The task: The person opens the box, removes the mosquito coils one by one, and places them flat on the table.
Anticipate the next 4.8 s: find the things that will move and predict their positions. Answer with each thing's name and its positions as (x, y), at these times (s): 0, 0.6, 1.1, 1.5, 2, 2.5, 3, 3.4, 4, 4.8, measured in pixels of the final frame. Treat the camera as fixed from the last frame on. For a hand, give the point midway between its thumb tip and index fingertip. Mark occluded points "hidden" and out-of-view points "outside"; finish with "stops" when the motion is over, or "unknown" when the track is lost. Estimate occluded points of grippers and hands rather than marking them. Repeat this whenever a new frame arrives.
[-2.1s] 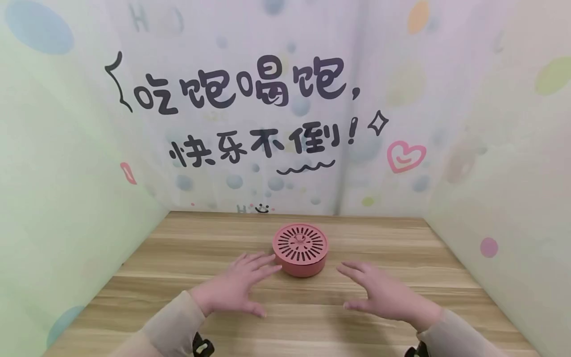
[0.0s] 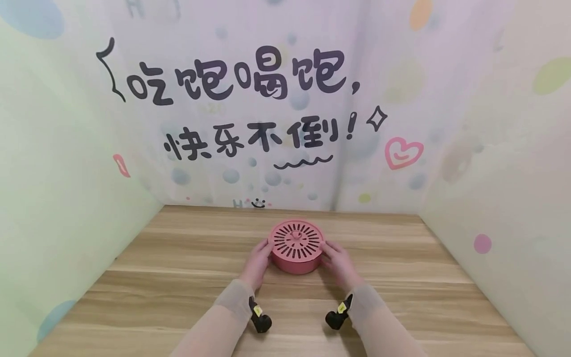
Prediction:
round pink box: (296, 253) (296, 261) (296, 268) (295, 273) stops
pink slotted lid: (296, 240) (296, 248) (296, 255) (295, 260) (293, 264) (292, 264) (295, 265) (295, 265) (295, 266) (273, 250)
left hand: (272, 239) (271, 247) (270, 256) (268, 261) (266, 265) (261, 257) (291, 252) (295, 256) (294, 257) (272, 241)
right hand: (321, 242) (322, 249) (322, 256) (321, 260) (319, 262) (320, 262) (319, 262) (319, 262) (321, 262) (315, 269)

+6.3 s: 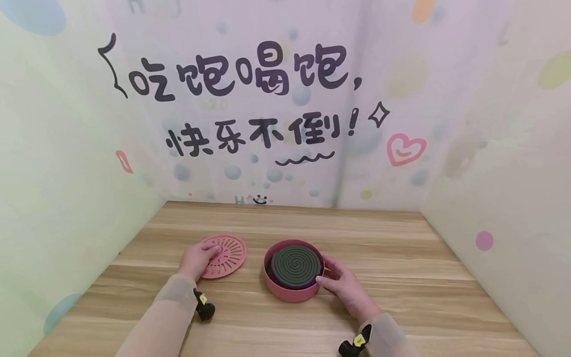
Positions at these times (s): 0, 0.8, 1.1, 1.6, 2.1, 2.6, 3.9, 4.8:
left hand: (219, 246) (217, 232) (236, 236) (263, 253) (272, 265) stops
right hand: (316, 266) (316, 266) (316, 265) (316, 265) (317, 265) (317, 265) (306, 250) (306, 250)

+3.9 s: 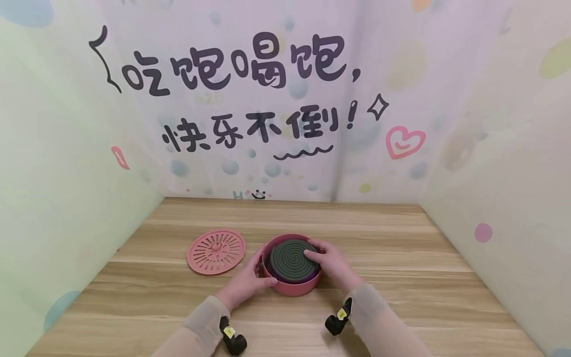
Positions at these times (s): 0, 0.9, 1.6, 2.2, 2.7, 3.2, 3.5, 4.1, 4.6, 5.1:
dark green mosquito coil: (294, 259) (293, 259) (293, 260) (292, 258) (293, 259) (294, 258) (297, 256) (313, 240) (325, 227) (329, 228)
right hand: (304, 246) (304, 246) (304, 245) (303, 244) (303, 245) (305, 246) (309, 245) (326, 232) (339, 222) (342, 225)

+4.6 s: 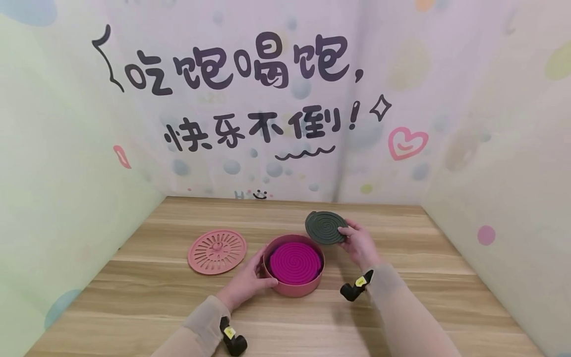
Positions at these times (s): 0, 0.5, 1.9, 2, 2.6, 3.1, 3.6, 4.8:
right hand: (340, 223) (343, 226) (343, 233) (343, 233) (341, 233) (346, 237) (343, 237) (308, 241)

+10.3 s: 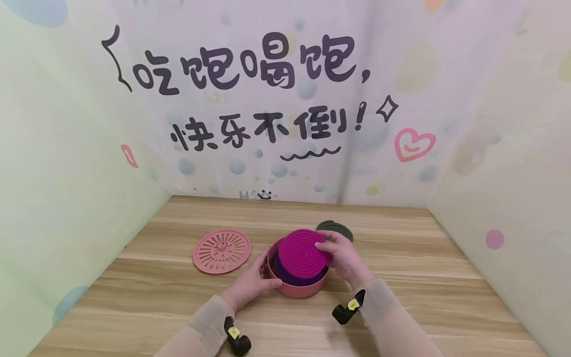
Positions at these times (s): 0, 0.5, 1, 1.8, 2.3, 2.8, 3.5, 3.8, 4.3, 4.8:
magenta mosquito coil: (304, 254) (323, 241) (339, 237) (362, 235) (373, 239) stops
right hand: (314, 238) (332, 231) (350, 228) (374, 231) (387, 239) (390, 244) (387, 244) stops

